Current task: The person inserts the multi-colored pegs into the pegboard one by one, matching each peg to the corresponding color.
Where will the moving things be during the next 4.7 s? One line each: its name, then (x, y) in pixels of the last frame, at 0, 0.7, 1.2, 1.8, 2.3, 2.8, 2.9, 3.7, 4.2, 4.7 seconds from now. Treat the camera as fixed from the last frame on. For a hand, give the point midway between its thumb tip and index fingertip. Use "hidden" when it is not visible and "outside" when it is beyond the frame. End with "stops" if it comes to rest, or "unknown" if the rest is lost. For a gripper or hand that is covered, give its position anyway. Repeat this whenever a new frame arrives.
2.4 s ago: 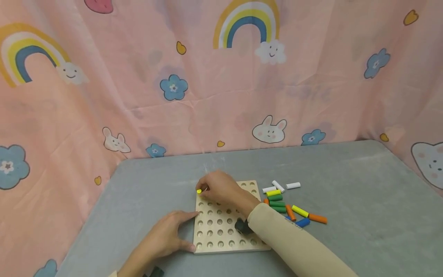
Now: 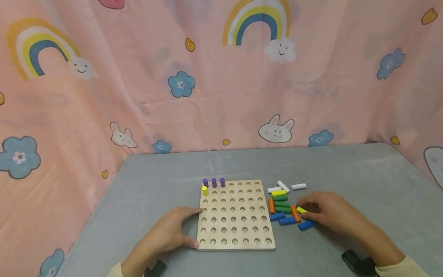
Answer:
yellow peg: (302, 210) (302, 201) (301, 202) (301, 201) (278, 190) (250, 188) (245, 188) (221, 187) (214, 189) (212, 189)
right hand: (303, 213) (302, 204) (302, 206) (301, 205) (280, 192) (256, 190) (249, 189) (226, 188) (219, 188) (217, 188)

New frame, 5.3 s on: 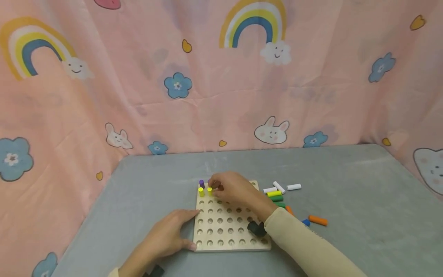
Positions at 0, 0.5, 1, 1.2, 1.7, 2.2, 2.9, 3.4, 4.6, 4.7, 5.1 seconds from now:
yellow peg: (274, 194) (274, 194) (274, 194) (274, 194) (271, 193) (269, 194) (267, 192) (269, 190) (248, 187) (244, 186) (233, 185)
right hand: (218, 189) (246, 187) (275, 188) (279, 190) (277, 192) (272, 194) (269, 192) (271, 191) (252, 186) (249, 186) (238, 184)

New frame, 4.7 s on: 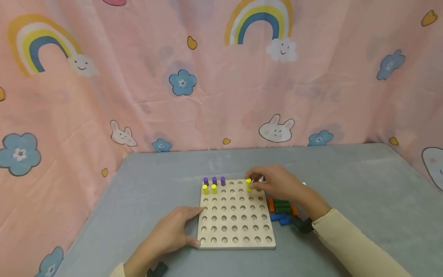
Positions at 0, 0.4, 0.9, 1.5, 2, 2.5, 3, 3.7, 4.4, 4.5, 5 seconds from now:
yellow peg: (248, 185) (238, 183) (228, 185) (222, 188) stops
orange peg: (323, 219) (323, 219) (323, 219) (323, 219) (323, 219) (323, 219) (323, 219) (323, 219) (322, 218) (322, 218) (317, 210)
right hand: (253, 184) (243, 182) (232, 183) (228, 187) (229, 187) (267, 192) (296, 205) (321, 212) (319, 220) (319, 221) (317, 213)

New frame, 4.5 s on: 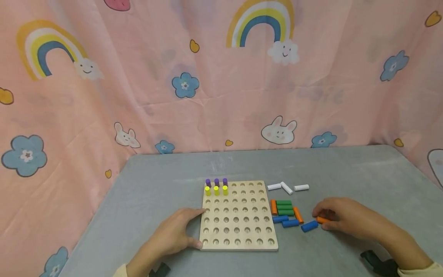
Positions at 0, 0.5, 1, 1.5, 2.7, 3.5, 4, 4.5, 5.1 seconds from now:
orange peg: (324, 221) (320, 212) (313, 204) (284, 197) (240, 185) (213, 193) (206, 197) stops
right hand: (321, 223) (319, 215) (313, 207) (285, 200) (242, 187) (217, 194) (211, 199) (211, 199) (230, 203)

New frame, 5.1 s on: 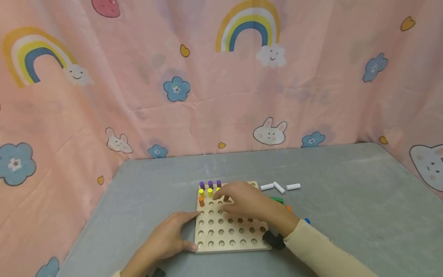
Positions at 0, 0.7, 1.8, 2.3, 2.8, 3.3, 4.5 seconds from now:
orange peg: (289, 209) (289, 209) (290, 210) (290, 213) (292, 212) (289, 206) (290, 199)
right hand: (223, 204) (276, 213) (290, 210) (289, 211) (292, 212) (292, 208) (291, 200)

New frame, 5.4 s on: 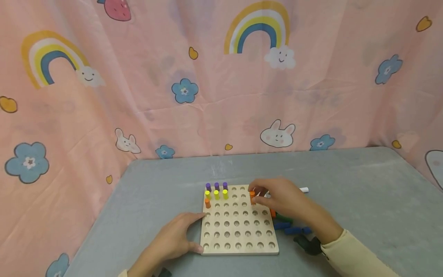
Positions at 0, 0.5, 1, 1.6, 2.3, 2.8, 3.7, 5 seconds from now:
orange peg: (253, 196) (229, 197) (218, 200) stops
orange peg: (273, 212) (273, 212) (273, 212) (273, 212) (273, 212) (277, 209) (281, 208) (274, 197)
right hand: (257, 196) (234, 199) (223, 200) (222, 203) (262, 199) (282, 211) (282, 209) (276, 198)

